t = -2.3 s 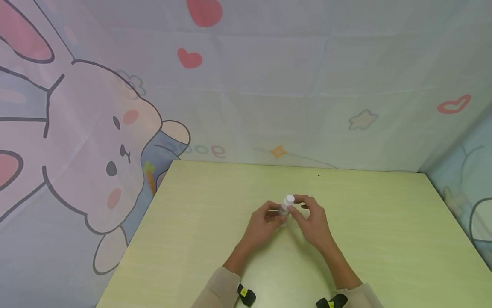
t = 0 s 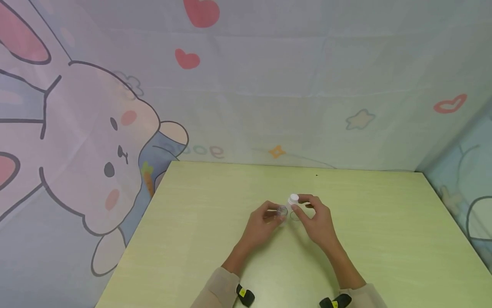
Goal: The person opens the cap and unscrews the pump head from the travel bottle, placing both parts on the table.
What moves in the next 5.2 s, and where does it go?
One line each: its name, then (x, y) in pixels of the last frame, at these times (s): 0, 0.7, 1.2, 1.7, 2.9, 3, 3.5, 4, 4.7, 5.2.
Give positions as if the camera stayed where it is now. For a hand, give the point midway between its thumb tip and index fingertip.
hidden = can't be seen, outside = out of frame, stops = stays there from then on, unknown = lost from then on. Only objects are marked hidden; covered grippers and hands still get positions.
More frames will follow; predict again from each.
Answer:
white pump head: (294, 200) (296, 200) (298, 200) (300, 200) (304, 200) (304, 200) (305, 201) stops
right hand: (289, 199) (292, 199) (294, 199) (296, 198) (300, 199) (300, 199) (300, 200) stops

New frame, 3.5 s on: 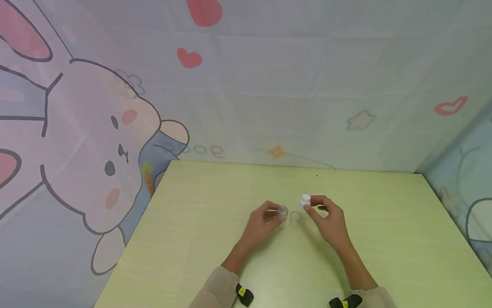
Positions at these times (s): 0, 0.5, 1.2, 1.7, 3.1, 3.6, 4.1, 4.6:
white pump head: (305, 201) (305, 201) (306, 202) (308, 202) (309, 207) (308, 210) (306, 213) (306, 216)
right hand: (301, 200) (301, 200) (302, 200) (304, 199) (305, 204) (304, 207) (303, 209) (302, 212)

